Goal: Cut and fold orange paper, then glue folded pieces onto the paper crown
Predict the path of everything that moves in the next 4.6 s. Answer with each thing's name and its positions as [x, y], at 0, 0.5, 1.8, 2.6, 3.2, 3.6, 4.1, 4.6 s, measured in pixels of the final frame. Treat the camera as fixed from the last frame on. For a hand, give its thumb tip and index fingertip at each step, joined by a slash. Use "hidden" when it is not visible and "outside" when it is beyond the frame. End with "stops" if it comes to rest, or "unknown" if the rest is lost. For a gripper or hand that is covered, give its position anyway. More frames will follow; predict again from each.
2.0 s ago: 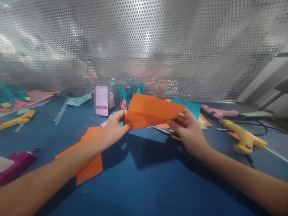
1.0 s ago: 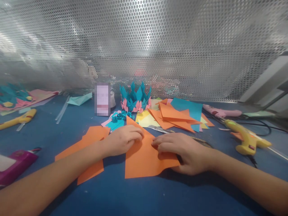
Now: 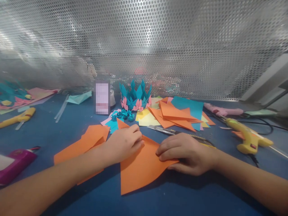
orange paper sheet: [140, 161] [139, 146] [144, 142] [144, 142] [141, 144] [139, 144] [140, 144] [138, 143]
left hand: [141, 139]/[136, 143] [142, 134]/[142, 141] [133, 141]/[141, 143] [129, 142]/[138, 144] [133, 141]/[137, 146] [133, 140]/[137, 145] [133, 140]/[136, 145] [135, 144]/[138, 146]
right hand: [170, 169]/[161, 165] [158, 142]/[158, 145] [158, 141]/[155, 122] [159, 142]/[154, 128] [161, 147]/[148, 150] [158, 151]/[143, 153] [162, 156]/[141, 154] [149, 160]/[127, 158]

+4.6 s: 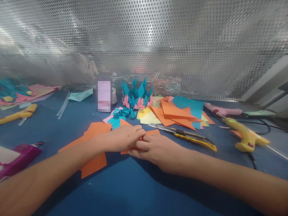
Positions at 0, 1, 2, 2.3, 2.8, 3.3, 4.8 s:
orange paper sheet: [140, 139] [144, 141] [147, 139] stops
yellow utility knife: [186, 134] [186, 134] [181, 131] [181, 130] [185, 138] [181, 140] [180, 145]
left hand: [138, 141]/[140, 142] [138, 136]/[140, 140] [146, 151]/[140, 136] [147, 150]/[142, 142] [147, 152]/[139, 140] [149, 152]/[154, 139] [147, 144]/[155, 132]
right hand: [151, 156]/[130, 153] [183, 152]/[162, 153] [178, 133]/[170, 128] [181, 132]/[172, 129] [184, 138]/[172, 138] [181, 139]/[167, 138] [179, 147]/[166, 146]

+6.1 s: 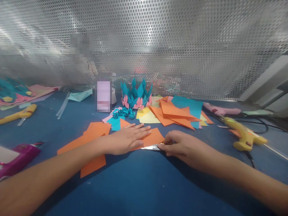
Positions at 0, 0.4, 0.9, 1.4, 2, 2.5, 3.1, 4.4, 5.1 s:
orange paper sheet: [146, 138] [144, 139] [142, 140] [142, 140] [141, 140] [142, 131] [155, 146] [189, 104] [189, 104]
rectangular orange paper strip: hidden hidden hidden hidden [134, 151] [142, 142] [161, 160] [78, 145] [78, 145]
yellow utility knife: [170, 148] [168, 148] [165, 149] [160, 152] [176, 142] [187, 140] [192, 143] stops
bunch of teal paper roses: [124, 113] [124, 113] [124, 113] [124, 113] [124, 113] [124, 113] [124, 113] [129, 111] [169, 173]
right hand: [166, 149]/[160, 149] [163, 149]/[159, 152] [159, 152]/[154, 153] [152, 156]/[146, 156] [180, 145]/[175, 146] [187, 140]/[184, 140] [172, 137]/[167, 129] [128, 118]/[126, 105] [180, 196]/[170, 173]

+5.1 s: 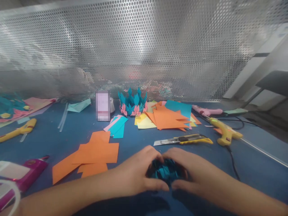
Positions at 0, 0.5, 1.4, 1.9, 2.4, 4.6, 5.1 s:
teal and pink paper crown: [133, 104] [133, 104] [137, 115] [121, 102] [132, 118] [141, 129] [141, 129]
yellow hot glue gun: [226, 131] [226, 131] [226, 131] [226, 131] hidden [186, 147] [183, 146]
bunch of teal paper roses: [166, 171] [175, 182] stops
left hand: [170, 193]/[165, 167] [158, 158]/[159, 161] [136, 131]/[133, 134] [122, 125]/[117, 129] [127, 142]/[123, 147] [147, 174]/[149, 176] [149, 175]/[151, 176]
right hand: [173, 186]/[165, 170] [147, 112]/[148, 92] [154, 122]/[154, 111] [180, 144]/[172, 143] unknown

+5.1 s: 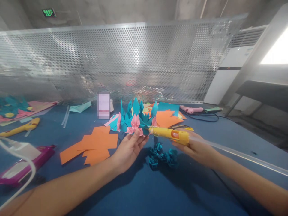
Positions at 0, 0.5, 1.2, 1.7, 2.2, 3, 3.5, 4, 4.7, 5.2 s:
yellow hot glue gun: [171, 134] [171, 135] [170, 139] [173, 136] [174, 135] [174, 144] [194, 117] [188, 123] [185, 133] [182, 134]
left hand: [141, 130]/[142, 132] [140, 130]/[142, 133] [140, 130]/[141, 132] [141, 131]/[143, 133] [139, 130]/[143, 132] [139, 130]/[142, 132] [134, 127]/[138, 131] [135, 127]/[136, 130] [135, 127]/[136, 131] [137, 129]/[137, 133]
right hand: [172, 142]/[170, 139] [173, 141]/[172, 140] [172, 143]/[176, 145] [174, 141]/[174, 141] [175, 140]/[174, 140] [183, 144]/[171, 135] [187, 127]/[185, 127] [185, 123]/[191, 133] [181, 136]/[193, 141] [163, 153]/[158, 157]

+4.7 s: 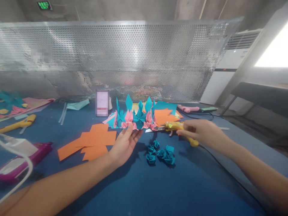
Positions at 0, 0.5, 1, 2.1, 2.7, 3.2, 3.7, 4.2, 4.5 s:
single teal paper rose: [151, 158] [151, 158] [150, 159] [149, 158] [147, 130] [141, 127] [141, 127] [138, 125] [138, 126]
left hand: [133, 123]/[134, 127] [135, 125]/[135, 129] [133, 126]/[134, 130] [134, 126]/[134, 130] [133, 126]/[137, 129] [137, 129]/[137, 132] stops
right hand: [177, 132]/[188, 137] [160, 148]/[155, 152] [153, 151]/[148, 160] [150, 156]/[154, 158] [151, 130]/[152, 134] [145, 125]/[149, 130] [144, 127]/[149, 131] [143, 128]/[146, 132] [142, 127]/[143, 126]

